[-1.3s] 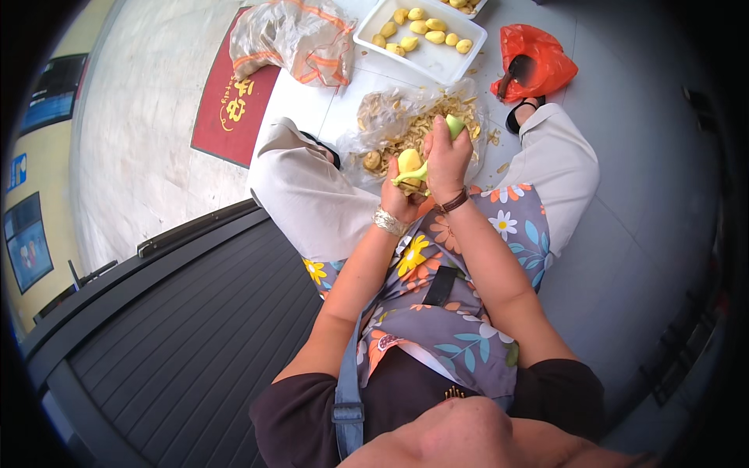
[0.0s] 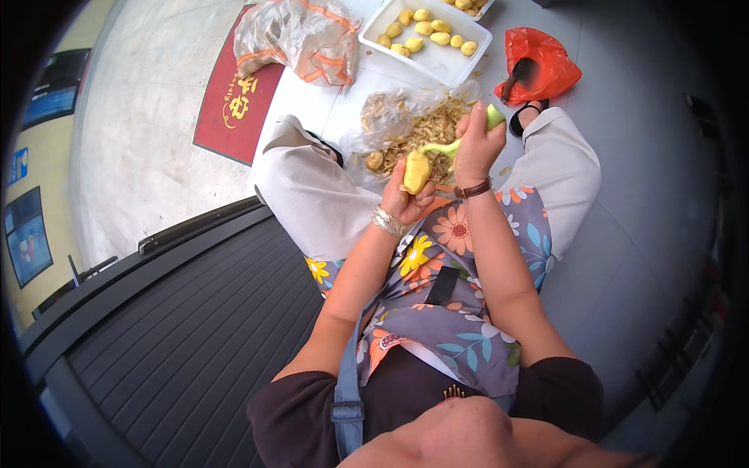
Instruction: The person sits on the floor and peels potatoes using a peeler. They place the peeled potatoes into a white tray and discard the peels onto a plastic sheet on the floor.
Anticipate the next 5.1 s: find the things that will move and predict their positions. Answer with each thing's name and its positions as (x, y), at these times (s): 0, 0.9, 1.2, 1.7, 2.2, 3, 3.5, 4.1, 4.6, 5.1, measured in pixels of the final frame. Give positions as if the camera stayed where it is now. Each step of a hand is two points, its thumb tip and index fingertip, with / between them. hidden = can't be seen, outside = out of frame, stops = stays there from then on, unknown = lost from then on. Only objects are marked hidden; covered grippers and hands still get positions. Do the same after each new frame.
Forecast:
green peeler: (463, 139) (446, 180) (437, 180) (432, 180) (427, 178) (478, 126) (485, 122) (477, 115) (456, 133) (446, 151)
peeled yellow potato: (415, 172) (428, 94) (434, 63) stops
brown-skinned potato: hidden hidden hidden hidden hidden (420, 144) (423, 171) stops
left hand: (399, 157)/(426, 166) (440, 102)/(422, 87) (362, 86)/(364, 88) (295, 9)/(276, 7) (294, 38)/(285, 37) (400, 130)/(426, 132) (404, 157)/(431, 157) (405, 154)/(427, 152) (401, 154)/(419, 150) (400, 155)/(417, 152)
right hand: (473, 105)/(471, 115) (449, 150)/(452, 153) (438, 155)/(434, 163) (433, 161)/(431, 168) (425, 164)/(425, 168) (489, 92)/(488, 106) (493, 97)/(495, 104) (486, 89)/(488, 95) (463, 105)/(463, 113) (454, 118)/(458, 127)

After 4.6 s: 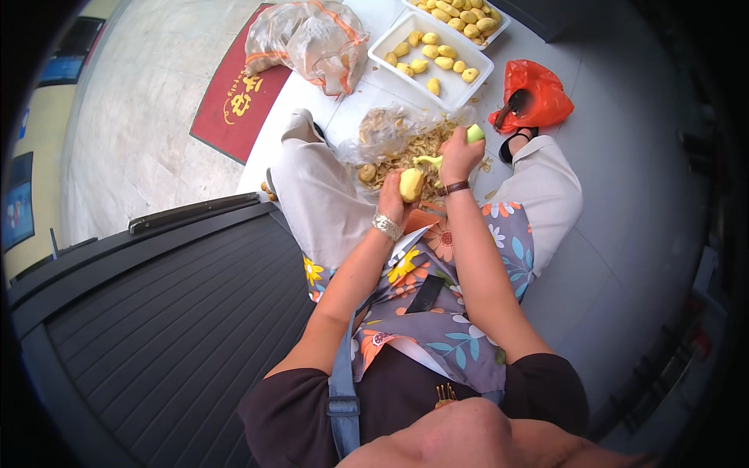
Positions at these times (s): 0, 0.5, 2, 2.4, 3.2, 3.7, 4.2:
green peeler: (449, 153) (439, 168) (457, 168) (470, 154) (444, 162) (444, 170) (438, 171)
right hand: (459, 128)/(458, 135) (450, 139)/(451, 148) (471, 138)/(472, 149) (483, 127)/(484, 137) (462, 130)/(462, 139) (458, 138)/(457, 148) (451, 137)/(451, 150)

